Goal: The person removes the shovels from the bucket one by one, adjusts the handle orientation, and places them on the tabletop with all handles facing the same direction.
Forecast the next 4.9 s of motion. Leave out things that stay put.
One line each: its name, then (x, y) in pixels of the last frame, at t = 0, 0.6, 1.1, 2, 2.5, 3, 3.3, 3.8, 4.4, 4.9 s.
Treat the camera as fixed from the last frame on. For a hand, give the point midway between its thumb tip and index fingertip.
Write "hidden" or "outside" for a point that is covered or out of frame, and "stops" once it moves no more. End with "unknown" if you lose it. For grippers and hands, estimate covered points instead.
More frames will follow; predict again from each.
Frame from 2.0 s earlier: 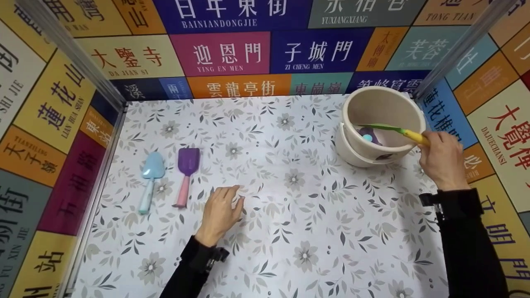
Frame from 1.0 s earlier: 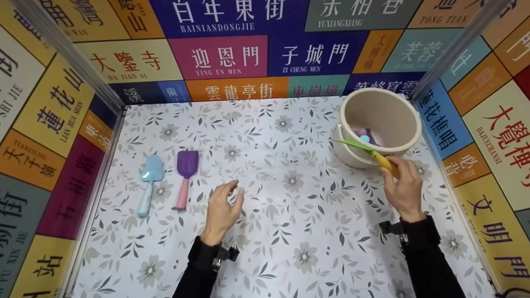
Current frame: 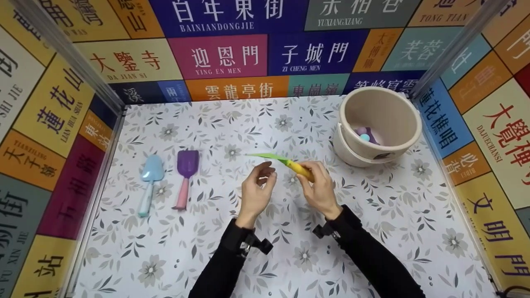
green trowel with yellow handle: (282, 160) (270, 166) (268, 167) (261, 168) (255, 166) (244, 162) (233, 161) (218, 167) (221, 172) (223, 172)
left hand: (279, 164) (285, 167) (285, 166) (277, 165) (263, 168) (251, 169) (241, 170) (227, 176) stops
right hand: (304, 165) (290, 171) (289, 172) (297, 175) (320, 179) (336, 181) (346, 183) (358, 187) (359, 197) (355, 202)

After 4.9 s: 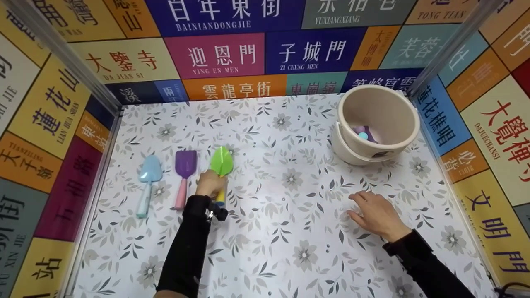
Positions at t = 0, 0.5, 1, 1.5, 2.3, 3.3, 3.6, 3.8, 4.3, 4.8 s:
left hand: (228, 178) (229, 178) (228, 180) (225, 175) (235, 179) (251, 197) (252, 200) (253, 200) stops
right hand: (354, 201) (353, 201) (354, 201) (353, 200) (377, 149) (371, 125) (364, 125) (360, 126) (364, 129) (370, 126)

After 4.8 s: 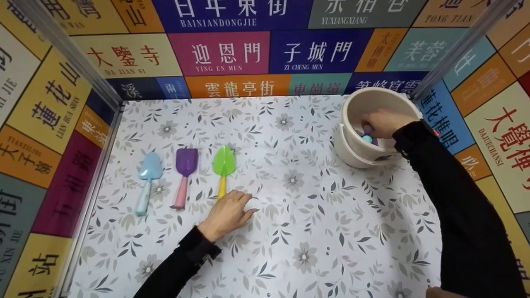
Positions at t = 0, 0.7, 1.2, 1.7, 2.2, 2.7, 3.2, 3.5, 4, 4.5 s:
purple shovel with pink handle: (369, 130) (387, 126) (398, 130) (419, 105) (352, 128) (289, 172) (283, 179) (283, 179) (272, 164) (258, 162)
left hand: (259, 200) (252, 195) (249, 192) (245, 179) (264, 167) (289, 170) (291, 179) (291, 180) (279, 164) (267, 161)
right hand: (374, 129) (406, 118) (423, 122) (449, 103) (385, 125) (316, 164) (301, 175) (301, 175) (315, 161) (310, 154)

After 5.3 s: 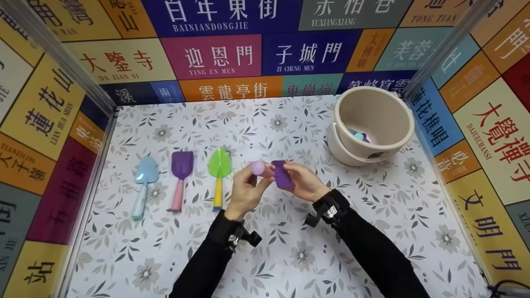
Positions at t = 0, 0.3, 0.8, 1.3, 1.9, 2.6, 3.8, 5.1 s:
purple shovel with pink handle: (272, 172) (274, 172) (279, 169) (304, 154) (287, 170) (285, 173) (266, 158) (254, 170)
left hand: (279, 172) (280, 174) (281, 167) (266, 164) (284, 174) (281, 178) (266, 167) (262, 178)
right hand: (283, 161) (283, 164) (294, 156) (331, 136) (311, 149) (304, 154) (336, 157) (346, 190)

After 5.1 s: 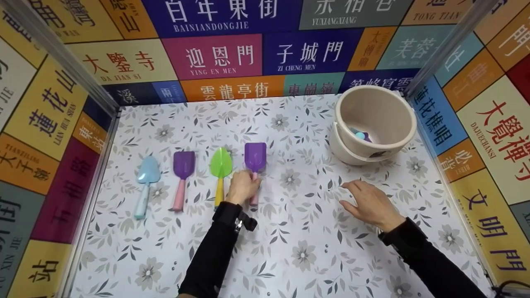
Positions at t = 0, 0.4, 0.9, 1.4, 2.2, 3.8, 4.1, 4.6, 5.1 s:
left hand: (263, 177) (263, 179) (263, 178) (263, 177) (239, 172) (220, 193) stops
right hand: (347, 190) (347, 190) (348, 190) (349, 189) (352, 186) (377, 115) (364, 125) (358, 131) (360, 134)

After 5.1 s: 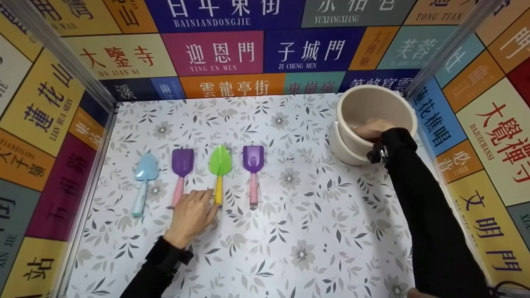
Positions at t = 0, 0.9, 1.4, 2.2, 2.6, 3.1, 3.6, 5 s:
light blue trowel: hidden hidden (376, 137) (381, 132) (389, 131) (390, 129) (342, 148) (284, 182)
left hand: (221, 192) (220, 193) (219, 195) (221, 195) (219, 193) (221, 186) (241, 171) (266, 170)
right hand: (361, 134) (385, 134) (386, 134) (404, 124) (410, 130) (416, 135) (369, 155) (316, 186)

